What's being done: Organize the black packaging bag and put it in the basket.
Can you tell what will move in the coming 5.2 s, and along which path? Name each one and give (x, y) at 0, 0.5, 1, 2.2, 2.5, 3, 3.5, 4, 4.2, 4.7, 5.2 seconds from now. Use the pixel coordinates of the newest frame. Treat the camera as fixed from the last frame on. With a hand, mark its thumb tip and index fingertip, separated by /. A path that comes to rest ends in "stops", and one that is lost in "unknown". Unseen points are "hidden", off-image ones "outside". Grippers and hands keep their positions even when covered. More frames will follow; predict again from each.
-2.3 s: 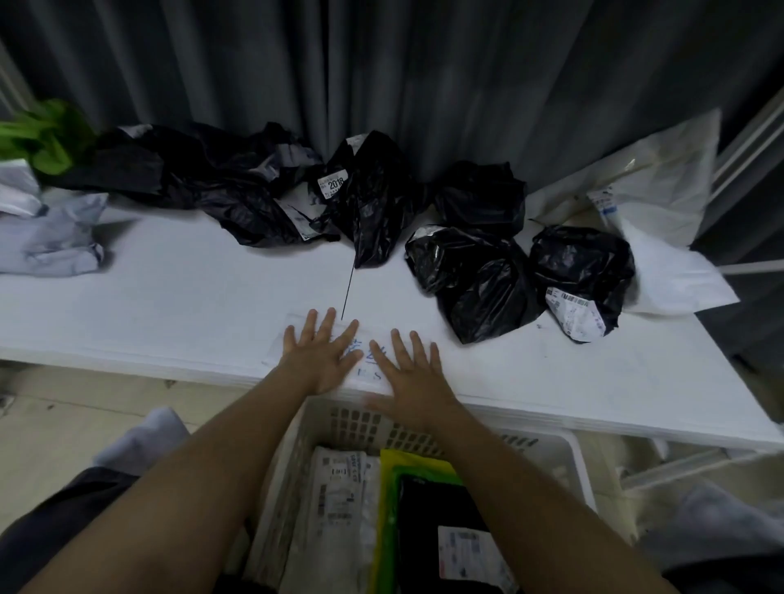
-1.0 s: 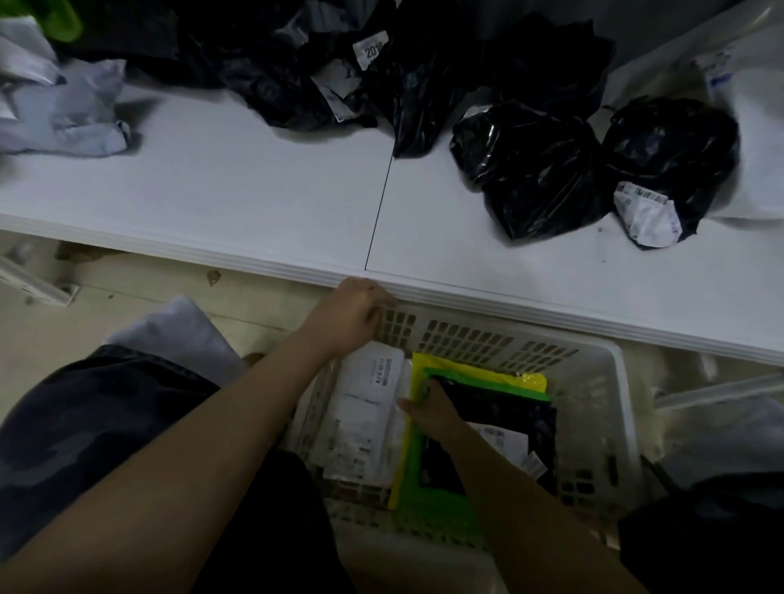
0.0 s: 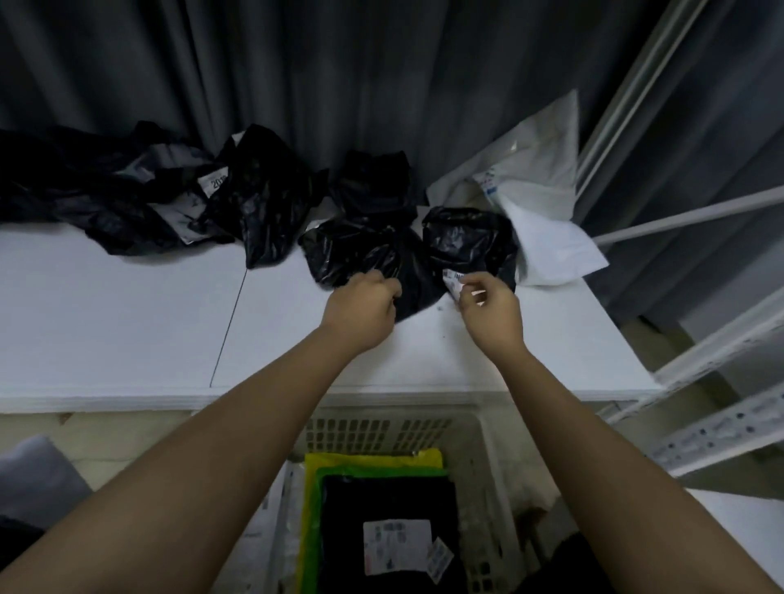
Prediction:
black packaging bag with central label: (470, 249) (467, 258) (516, 231) (334, 215) (257, 225) (224, 239) (236, 276) (218, 305) (216, 314) (193, 317) (190, 324)
left hand: (386, 295)/(396, 283) (424, 236)/(433, 223) (480, 193)/(441, 186) (250, 164)/(267, 147) (162, 164)/(169, 142) (70, 156)/(137, 159) (198, 312)/(194, 277) (90, 282)/(102, 282) (100, 291)/(109, 298) (128, 318)/(129, 316) (70, 287)/(75, 294)
right hand: (467, 291)/(459, 281) (480, 238)/(477, 208) (571, 171)/(558, 163) (422, 169)/(354, 193) (344, 222)/(329, 219) (291, 255)/(281, 246) (259, 270)/(296, 273) (309, 310)/(315, 287) (305, 311)/(315, 279) (154, 335)/(160, 254) (196, 344)/(207, 267)

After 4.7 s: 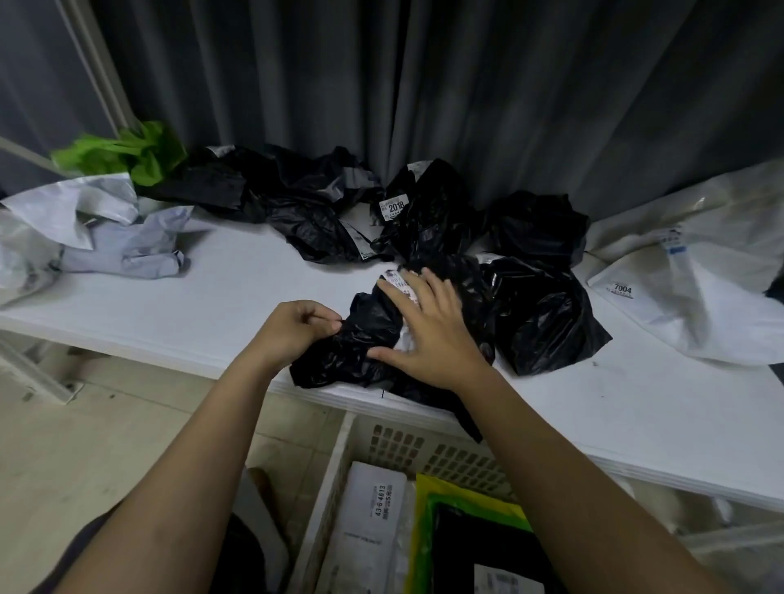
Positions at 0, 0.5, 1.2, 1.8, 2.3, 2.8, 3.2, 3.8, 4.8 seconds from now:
black packaging bag with central label: (392, 337) (377, 340) (383, 343) (390, 350) (386, 354) (387, 350) (405, 357) (529, 336) outside
left hand: (337, 326)/(340, 326) (295, 291)/(299, 298) (289, 298)/(280, 267) (385, 333)/(372, 293) (373, 341)/(368, 305) (361, 327)/(358, 296) (371, 432)/(365, 354) (450, 183)/(452, 155) outside
right hand: (366, 349)/(380, 277) (376, 358)/(401, 291) (400, 378)/(428, 338) (382, 332)/(398, 294) (375, 347)/(390, 315) (363, 399)/(377, 341) (436, 383)/(433, 369) (687, 305)/(659, 267) outside

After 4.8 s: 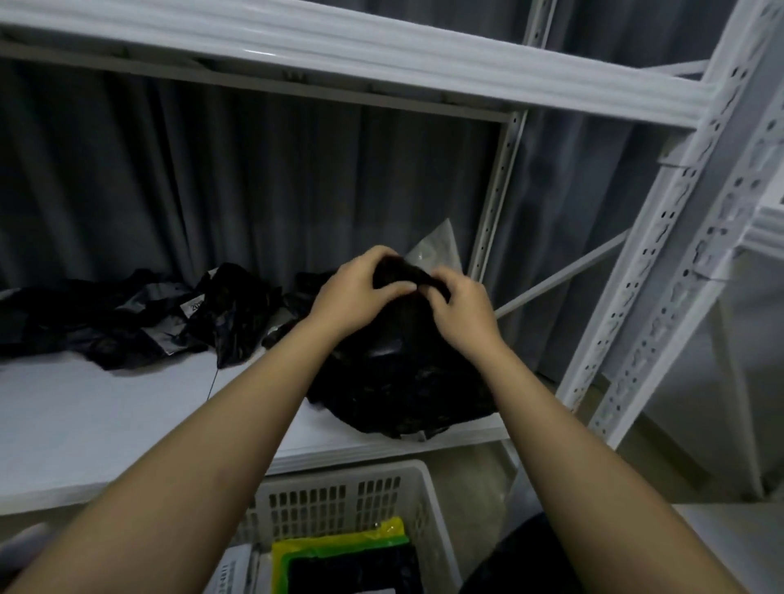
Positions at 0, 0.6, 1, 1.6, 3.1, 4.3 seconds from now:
black packaging bag with central label: (398, 361) (431, 355) (427, 329) (381, 420) (411, 407) (408, 425)
left hand: (412, 285)/(401, 264) (323, 302)/(322, 311) (326, 276)/(306, 272) (332, 387)/(335, 361) (353, 363)/(353, 344) (389, 363)/(386, 341)
right hand: (425, 283)/(417, 278) (500, 290)/(500, 289) (487, 245)/(480, 247) (350, 440)/(342, 428) (470, 359)/(464, 344) (422, 358)/(424, 351)

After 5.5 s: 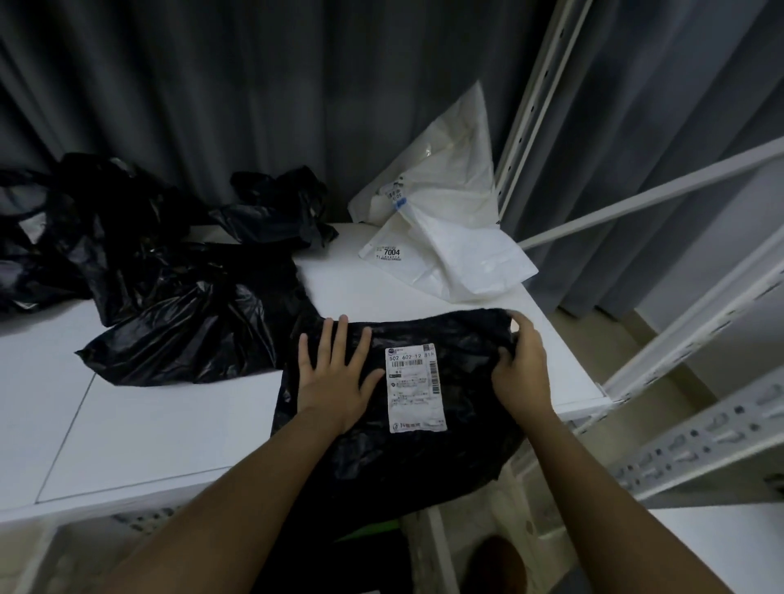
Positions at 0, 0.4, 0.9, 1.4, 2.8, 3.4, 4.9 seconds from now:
black packaging bag with central label: (402, 416) (414, 361) (413, 375) (413, 374) (407, 348) (428, 358) (428, 358)
black packaging bag with edge label: (208, 318) (208, 318) (208, 318) (208, 318) (208, 318) (163, 321) outside
left hand: (384, 366)/(366, 324) (404, 377)/(391, 335) (397, 381)/(376, 338) (385, 392)/(381, 349) (365, 387)/(364, 359) (181, 323)/(153, 306) outside
right hand: (509, 352)/(505, 312) (524, 296)/(538, 257) (417, 379)/(435, 339) (390, 424)/(391, 370) (434, 386)/(447, 356) (242, 352)/(248, 287) (229, 295)/(237, 286)

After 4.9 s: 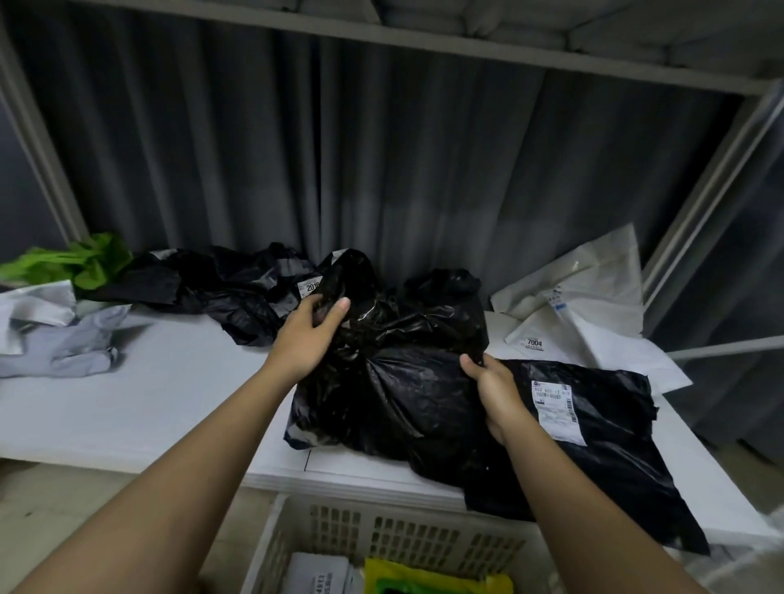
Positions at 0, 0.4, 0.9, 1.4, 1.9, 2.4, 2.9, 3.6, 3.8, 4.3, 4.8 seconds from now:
black packaging bag with edge label: (394, 386) (391, 421) (373, 426) (375, 430) (375, 432) (376, 435) (400, 438) (386, 424) (381, 389) (382, 381) (381, 414)
left hand: (350, 299)/(329, 296) (356, 370)/(343, 339) (356, 393)/(341, 377) (374, 397)/(374, 362) (379, 408)/(374, 378) (381, 417)/(378, 388) (374, 365)/(373, 352) (352, 318)/(348, 314) (345, 280)/(345, 269) (302, 397)/(317, 374) (310, 510)/(322, 460)
right hand: (458, 357)/(455, 351) (441, 388)/(449, 387) (370, 393)/(381, 359) (376, 407)/(390, 375) (379, 415)/(391, 385) (379, 416)/(389, 392) (434, 375)/(449, 354) (439, 323)/(439, 335) (458, 304)/(456, 315) (458, 408)/(460, 405) (443, 485)/(444, 481)

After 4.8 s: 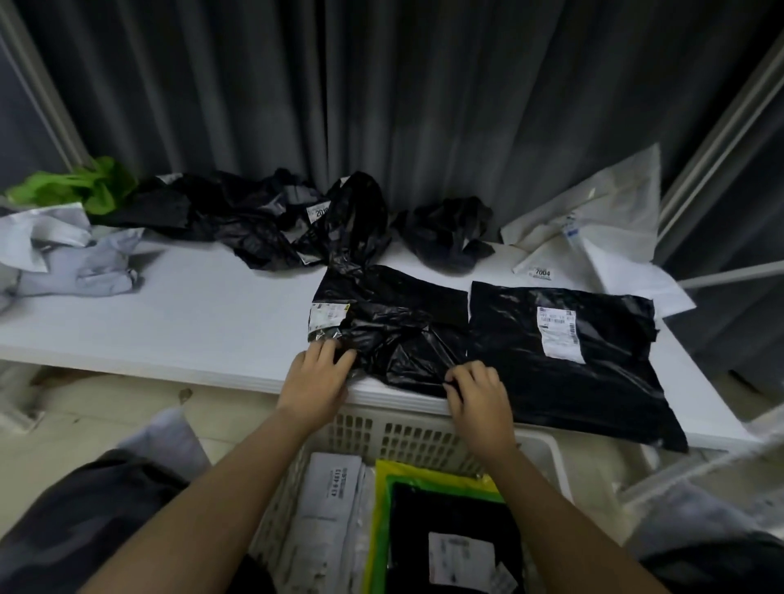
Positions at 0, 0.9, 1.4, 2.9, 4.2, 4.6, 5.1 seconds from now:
black packaging bag with edge label: (392, 328) (389, 332) (379, 341) (374, 354) (375, 369) (371, 370) (369, 379)
left hand: (328, 410)/(337, 368) (371, 353)/(343, 323) (384, 352)/(371, 314) (344, 359)/(330, 341) (380, 321)/(341, 284) (379, 302)/(370, 275) (375, 311)/(360, 289)
right hand: (449, 391)/(450, 387) (419, 325)/(421, 313) (383, 346)/(399, 310) (399, 380)/(415, 364) (381, 327)/(400, 299) (377, 304)/(377, 280) (370, 320)/(376, 299)

